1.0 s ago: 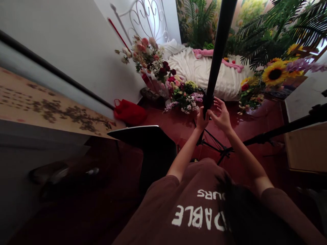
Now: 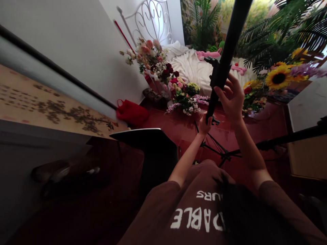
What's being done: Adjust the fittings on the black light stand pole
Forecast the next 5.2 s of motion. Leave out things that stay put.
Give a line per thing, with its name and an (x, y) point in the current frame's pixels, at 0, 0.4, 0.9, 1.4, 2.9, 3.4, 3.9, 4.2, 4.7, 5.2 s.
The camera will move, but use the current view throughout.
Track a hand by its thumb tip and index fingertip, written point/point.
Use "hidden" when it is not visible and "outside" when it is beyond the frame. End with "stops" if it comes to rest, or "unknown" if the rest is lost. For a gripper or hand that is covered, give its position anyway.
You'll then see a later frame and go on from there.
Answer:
black light stand pole: (220, 76) (218, 78) (218, 79) (218, 79) (214, 84) stops
black light stand pole with cable: (294, 136) (294, 136) (294, 136) (294, 136) (294, 136) outside outside outside outside outside
left hand: (211, 117)/(209, 113) (210, 117)/(209, 113) (210, 117)/(209, 113) (210, 117)/(209, 113) (223, 142)/(224, 141) (275, 144)/(276, 138) (271, 145)/(271, 142) stops
right hand: (216, 90)/(221, 73) (215, 122)/(217, 118) (218, 117)/(216, 117) (217, 122)/(216, 120) (253, 145)/(249, 146) (276, 152)/(273, 152) (280, 150)/(272, 152) (278, 153)/(276, 153) (280, 150)/(275, 151) (277, 141)/(279, 137)

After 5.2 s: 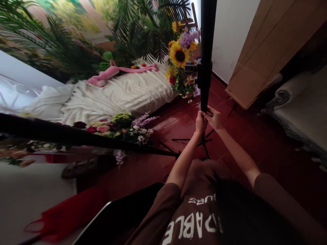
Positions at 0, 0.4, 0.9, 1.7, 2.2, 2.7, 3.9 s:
black light stand pole with cable: (205, 75) (206, 68) (206, 68) (205, 74) (206, 81) (205, 84) (207, 81)
right hand: (201, 112)/(202, 107) (201, 97)/(202, 87) (204, 82)/(214, 59) (199, 89)/(209, 61) (200, 113)/(203, 99) (211, 120)/(210, 114) (211, 112)/(213, 112)

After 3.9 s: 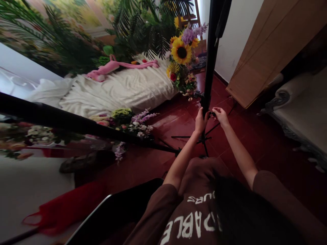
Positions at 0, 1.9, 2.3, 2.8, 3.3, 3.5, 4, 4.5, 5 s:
black light stand pole: (64, 122) (57, 116) (64, 116) (75, 122) (53, 129) (55, 127) (72, 129) (69, 129) (74, 127)
black light stand pole with cable: (209, 76) (201, 101) stops
right hand: (212, 108)/(214, 108) (148, 131)/(150, 141) (145, 134)/(149, 138) (142, 135)/(141, 126) (60, 141)/(27, 106) (74, 141)/(50, 110) (102, 142)/(86, 122) (142, 145)/(135, 140) (142, 143)/(136, 129)

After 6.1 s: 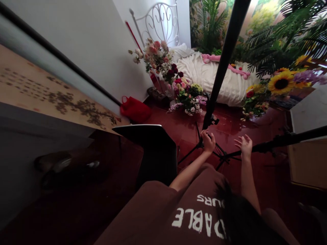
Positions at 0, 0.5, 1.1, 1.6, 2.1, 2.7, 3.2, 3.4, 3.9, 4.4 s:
black light stand pole with cable: (289, 139) (289, 139) outside outside outside outside outside outside outside outside
left hand: (211, 134)/(209, 129) (256, 141)/(256, 137) (269, 146)/(268, 143) (269, 147)/(268, 143) (269, 147)/(268, 143) (268, 146)/(266, 142) (269, 148)/(269, 143) stops
right hand: (243, 136)/(245, 135) (262, 150)/(265, 154) (279, 156)/(270, 156) (274, 155)/(283, 161) (274, 154)/(281, 159) (272, 155)/(279, 153) (279, 138)/(284, 135) (305, 129)/(324, 122) (291, 150)/(289, 145) (273, 157)/(279, 151)

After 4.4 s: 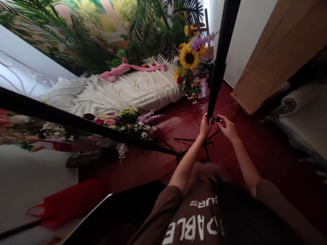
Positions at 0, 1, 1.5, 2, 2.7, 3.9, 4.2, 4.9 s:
black light stand pole: (82, 124) (82, 124) (82, 124) (82, 124) (79, 121) (83, 126) (80, 122) (67, 121)
black light stand pole with cable: (217, 78) (216, 77) (216, 79) (204, 110) stops
left hand: (212, 118)/(210, 113) (212, 118)/(210, 114) (211, 119)/(209, 114) (162, 158)/(165, 157) (140, 142)/(143, 136) (140, 141)/(144, 136) (142, 140)/(141, 135) (142, 140)/(141, 136)
right hand: (217, 123)/(217, 115) (215, 118)/(218, 121) (216, 118)/(217, 119) (212, 123)/(212, 121) (161, 135)/(161, 136) (127, 149)/(128, 140) (118, 148)/(123, 140) (106, 143)/(105, 131)

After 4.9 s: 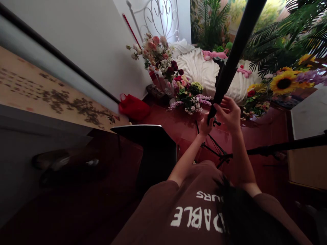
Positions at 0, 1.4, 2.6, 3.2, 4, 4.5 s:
black light stand pole: (224, 80) (224, 81) (224, 81) (216, 80) stops
black light stand pole with cable: (294, 144) (294, 144) (294, 144) (294, 144) outside outside
left hand: (212, 118)/(211, 114) (213, 117)/(211, 115) (211, 133)/(207, 128) (260, 147)/(263, 142) (274, 151)/(272, 149) (273, 151)/(272, 149)
right hand: (214, 105)/(217, 97) (215, 128)/(218, 123) (238, 137)/(235, 138) (270, 156)/(266, 156) (283, 154)/(272, 160) (279, 158)/(274, 158)

